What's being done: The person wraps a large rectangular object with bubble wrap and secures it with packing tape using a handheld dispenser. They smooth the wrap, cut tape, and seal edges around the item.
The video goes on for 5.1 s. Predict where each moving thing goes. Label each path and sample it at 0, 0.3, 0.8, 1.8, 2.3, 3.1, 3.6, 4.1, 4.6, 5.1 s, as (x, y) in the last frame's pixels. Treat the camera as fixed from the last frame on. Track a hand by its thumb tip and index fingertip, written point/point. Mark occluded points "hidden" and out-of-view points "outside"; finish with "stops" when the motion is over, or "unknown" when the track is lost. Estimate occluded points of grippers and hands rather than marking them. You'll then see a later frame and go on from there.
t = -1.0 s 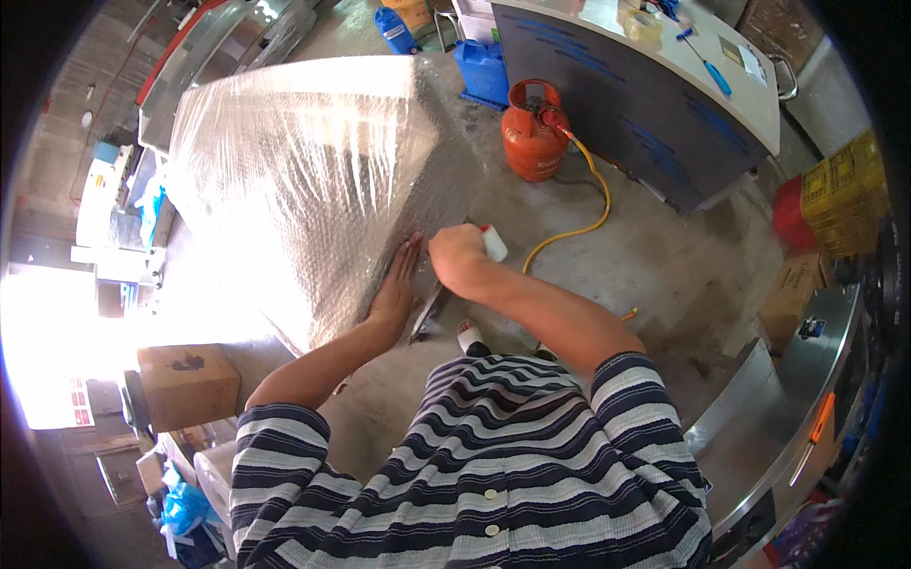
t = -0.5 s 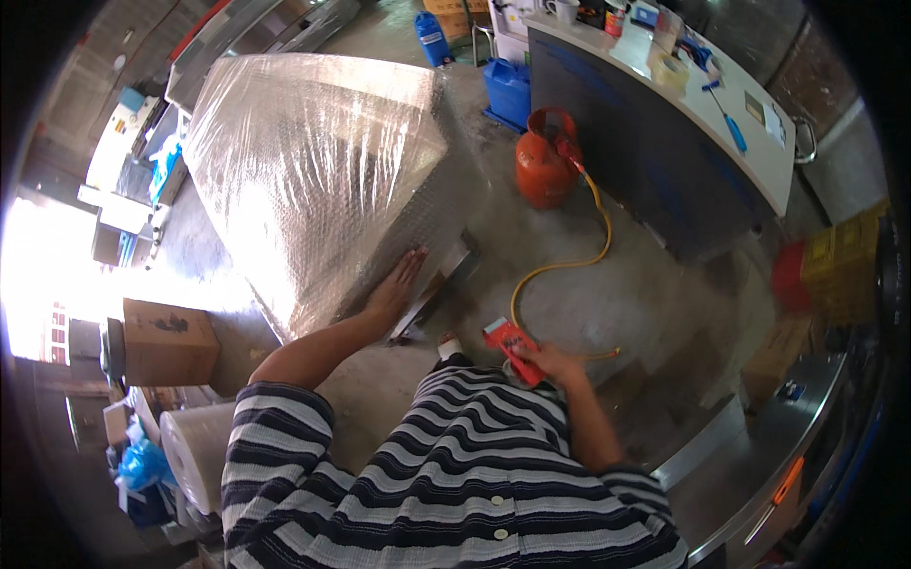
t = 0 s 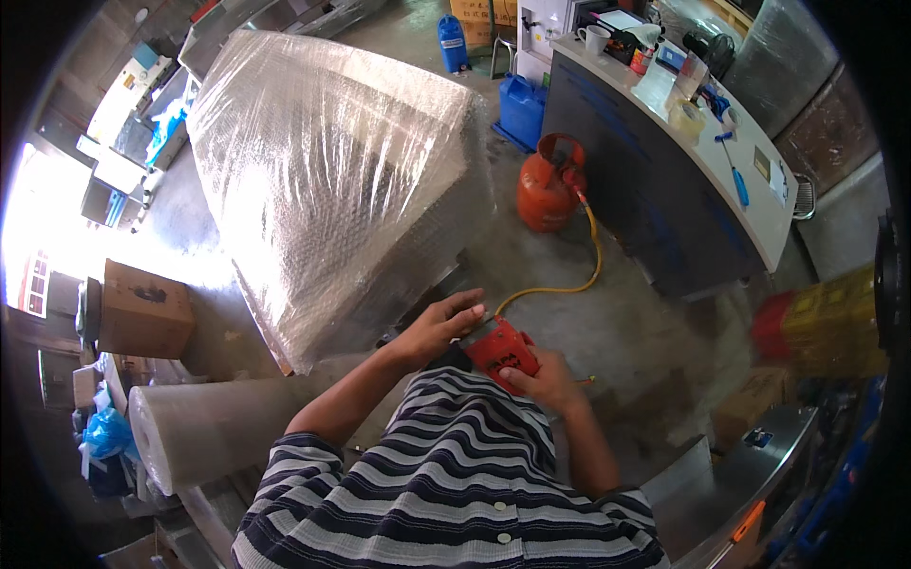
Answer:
red packing tape dispenser: (501, 354) (486, 323) (478, 321) (455, 292) (437, 271) (454, 277) (457, 288) (503, 261) (469, 355) (509, 324)
left hand: (476, 309)/(480, 299) (455, 284)/(463, 287) (420, 277)/(435, 249) (380, 225)/(381, 223) (384, 200)/(355, 164) (382, 205)/(357, 164) (409, 286)/(428, 250) (414, 275)/(438, 242) (437, 279)/(450, 248) (484, 286)/(504, 292)
right hand: (503, 373)/(507, 361) (485, 347)/(496, 328) (478, 352)/(491, 318) (452, 312)/(472, 297) (436, 281)/(447, 280) (453, 284)/(460, 285) (457, 292)/(468, 299) (467, 281)/(486, 273) (470, 357)/(492, 355) (510, 344)/(521, 324)

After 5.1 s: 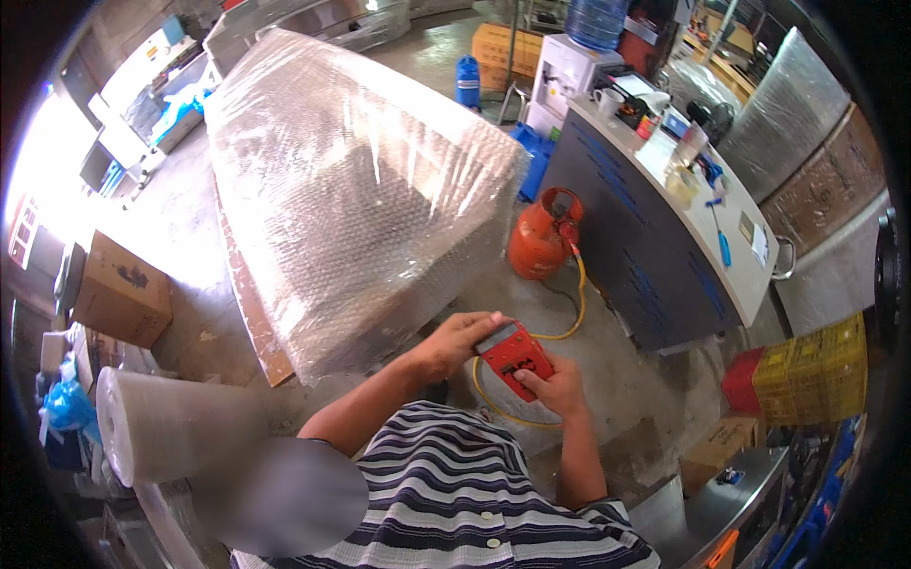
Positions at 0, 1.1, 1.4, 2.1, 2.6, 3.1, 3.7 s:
red packing tape dispenser: (515, 357) (503, 286) (495, 266) (504, 278) (492, 274) (494, 285) (514, 336)
left hand: (502, 320)/(515, 328) (448, 195)/(449, 198) (446, 189)/(438, 171) (448, 193)/(423, 149) (450, 198)/(428, 153) (458, 276)/(487, 244) (451, 275)/(477, 250)
right hand: (516, 375)/(525, 359) (503, 299)/(516, 293) (496, 275)/(509, 273) (506, 284)/(511, 284) (494, 278)/(496, 284) (495, 287)/(500, 296) (507, 336)/(524, 333)

